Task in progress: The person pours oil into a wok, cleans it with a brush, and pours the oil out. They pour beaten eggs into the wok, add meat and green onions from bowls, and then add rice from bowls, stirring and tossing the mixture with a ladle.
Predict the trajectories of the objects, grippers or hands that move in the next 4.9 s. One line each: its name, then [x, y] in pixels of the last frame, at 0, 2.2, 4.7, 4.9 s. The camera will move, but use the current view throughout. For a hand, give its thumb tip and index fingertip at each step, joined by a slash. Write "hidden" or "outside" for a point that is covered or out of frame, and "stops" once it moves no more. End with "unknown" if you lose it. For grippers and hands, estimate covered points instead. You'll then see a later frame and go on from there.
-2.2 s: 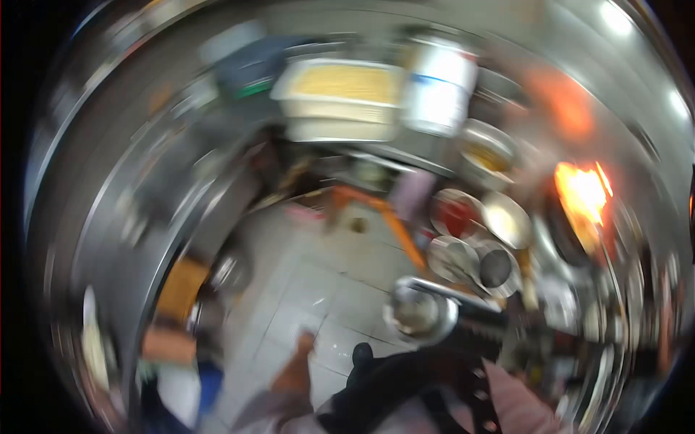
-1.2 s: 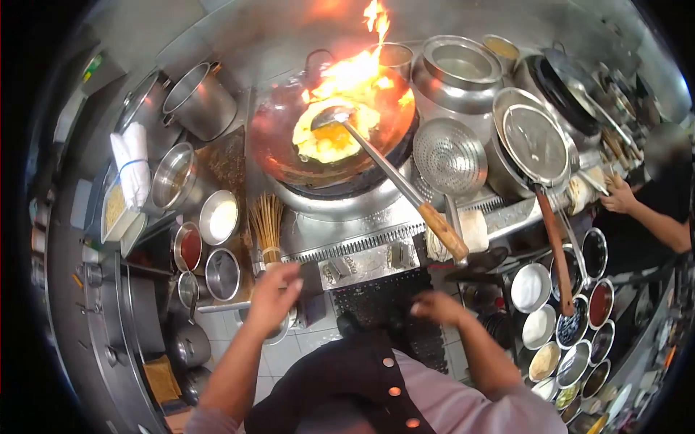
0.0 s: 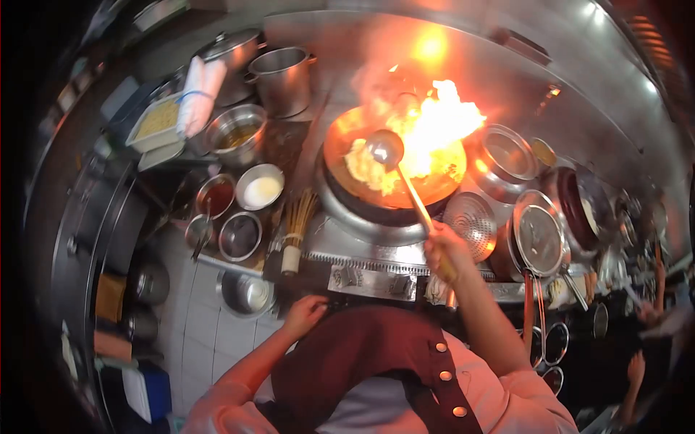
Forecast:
steel ladle with wooden handle: [413, 196] [419, 209] hidden [429, 233]
left hand: [325, 309]/[324, 301] [225, 355]/[224, 353] unknown
right hand: [429, 229]/[427, 220] [429, 229]/[429, 224] [405, 238]/[403, 233] [449, 257]/[445, 242]

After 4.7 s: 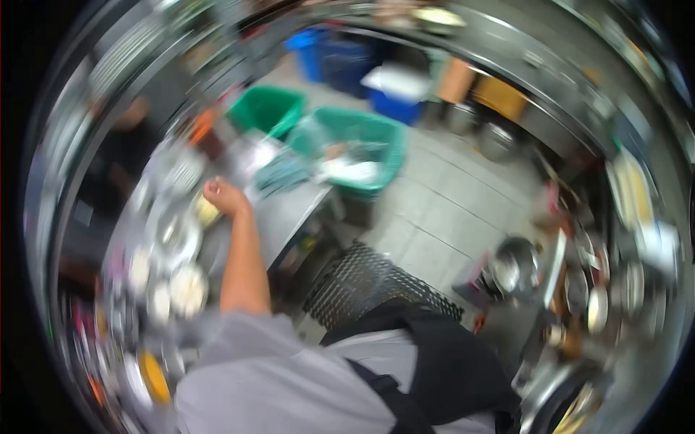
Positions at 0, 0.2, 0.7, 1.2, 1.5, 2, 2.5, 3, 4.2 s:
black wok: [573, 410] [573, 410] [573, 417] [567, 416] [577, 420] [579, 425] [590, 422] [596, 420] [594, 426]
steel ladle with wooden handle: hidden outside outside outside outside outside outside [573, 432] outside
left hand: [217, 176]/[211, 179] [470, 193]/[470, 187] [566, 428]/[568, 424] [558, 418]/[559, 414] [566, 429]/[567, 425] [564, 432]/[566, 429] [570, 412]/[579, 413] [580, 376]/[587, 377] [566, 428]/[568, 417]
right hand: [545, 430]/[546, 428] outside outside outside [457, 421]/[455, 424] [445, 424]/[443, 428] outside [566, 432]/[565, 433] outside

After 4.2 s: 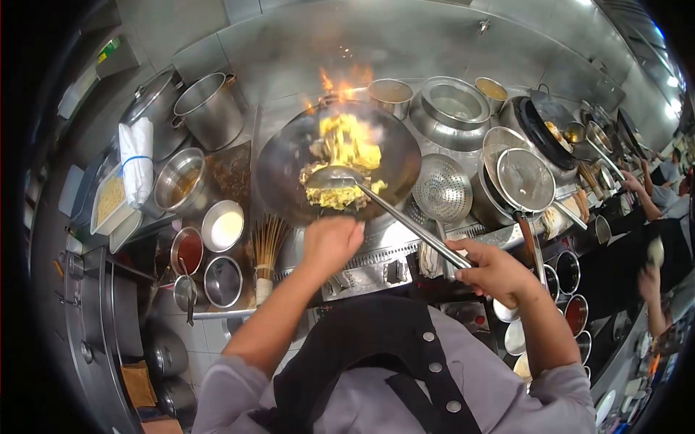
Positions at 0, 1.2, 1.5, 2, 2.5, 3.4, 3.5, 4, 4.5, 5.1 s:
black wok: [339, 161] [334, 148] [334, 148] [334, 148] [334, 148] [340, 145] [339, 158] [343, 164] [339, 155] [337, 147]
steel ladle with wooden handle: [405, 220] [371, 185] [362, 183] [379, 191] [369, 182] [394, 200] [409, 216] [414, 229] [413, 227] [378, 186]
left hand: [362, 226]/[347, 236] [343, 222]/[336, 205] [272, 292]/[265, 272] [291, 282]/[288, 271] outside [356, 200]/[346, 208] [363, 203]/[349, 216] [360, 223]/[344, 232] [358, 210]/[343, 221] [349, 199]/[343, 194]
right hand: [460, 276]/[447, 244] [380, 213]/[381, 195] [367, 209]/[368, 193] [391, 215]/[390, 204] [386, 203]/[383, 194] [424, 233]/[416, 210] [466, 260]/[455, 232] [468, 279]/[458, 249] [463, 278]/[453, 246] [384, 207]/[384, 196]

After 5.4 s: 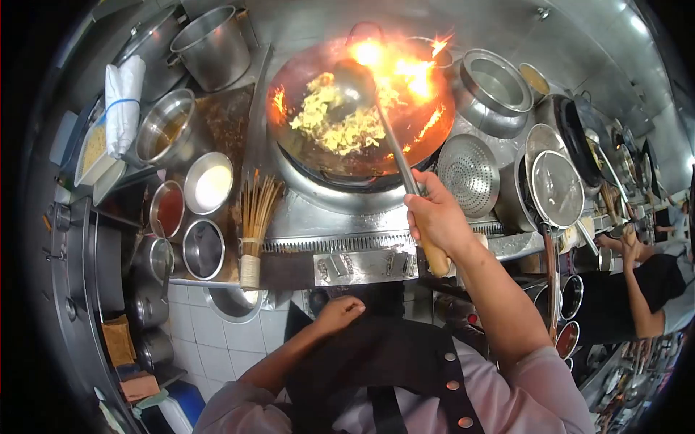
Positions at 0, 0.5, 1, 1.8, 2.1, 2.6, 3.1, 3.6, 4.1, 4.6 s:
black wok: [361, 106] [361, 106] [361, 106] [355, 126] [362, 122] [358, 116] [372, 118] stops
steel ladle with wooden handle: [400, 163] [422, 151] [399, 173] [424, 191] [421, 232] [490, 265] [467, 288] stops
left hand: [364, 307]/[363, 303] [425, 299]/[425, 281] [427, 296]/[431, 282] [375, 246]/[368, 243] [382, 213]/[369, 215] [392, 195]/[378, 197] [406, 301]/[409, 287] outside outside [418, 413]/[427, 403]
right hand: [409, 198]/[408, 180] [439, 171]/[435, 159] [422, 201]/[414, 187] [442, 258]/[449, 229] [433, 318]/[447, 295] [473, 326]/[493, 308] [436, 433]/[448, 426] outside outside unknown

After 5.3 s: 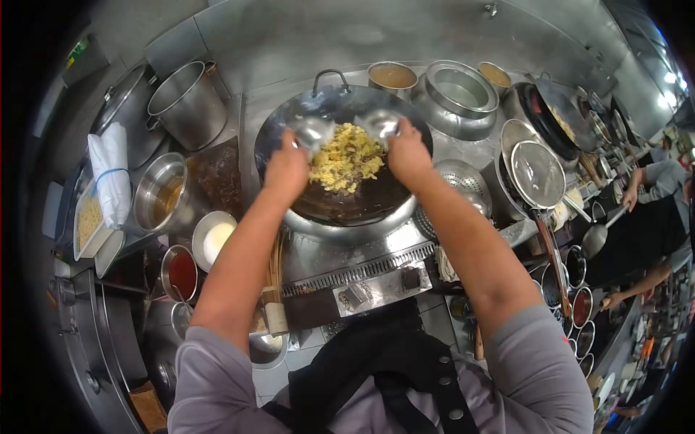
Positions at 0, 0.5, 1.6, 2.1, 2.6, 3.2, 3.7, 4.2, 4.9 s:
black wok: [343, 154] [343, 154] [343, 154] [343, 154] [343, 154] [342, 155] [396, 177] [396, 177] [352, 163]
steel ladle with wooden handle: [472, 298] [472, 298] [472, 298] [472, 298] [472, 298] [472, 298] [472, 298] [472, 298] [493, 255]
steel rice bowl: [311, 132] [282, 126] outside outside outside outside outside outside hidden
steel rice bowl: [380, 125] [415, 110] hidden hidden hidden hidden hidden hidden hidden
wide steel rice bowl: outside outside outside outside [493, 302] [377, 147] [602, 380] hidden hidden
left hand: [296, 150]/[295, 150] [262, 154]/[260, 148] [538, 427]/[537, 425] [526, 425]/[524, 422] [461, 327]/[462, 316] [384, 214]/[377, 218] [365, 203]/[361, 197] unknown
right hand: [397, 138]/[396, 135] [439, 137]/[439, 131] outside outside [511, 341]/[509, 313] [401, 171]/[389, 136] [589, 384]/[592, 378] unknown

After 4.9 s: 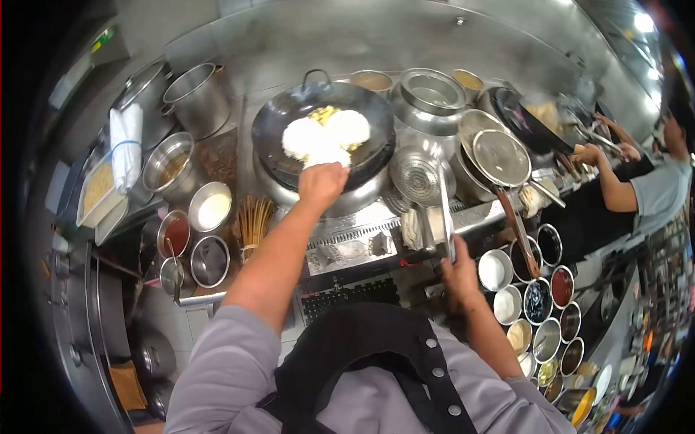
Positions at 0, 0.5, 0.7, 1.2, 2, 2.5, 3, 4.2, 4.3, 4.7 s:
black wok: [323, 132] [324, 126] [326, 122] [324, 122] [320, 124] [322, 125] [325, 134] [332, 121] stops
steel ladle with wooden handle: [446, 212] [372, 135] [379, 132] [363, 152] [392, 148] [353, 166] [396, 194] [371, 175] stops
right hand: [445, 258]/[457, 232] [386, 156]/[384, 143] [397, 161]/[390, 145] [383, 174]/[379, 164] [404, 174]/[401, 161] [380, 185]/[373, 175] [433, 221]/[423, 209] [415, 272]/[415, 268] stops

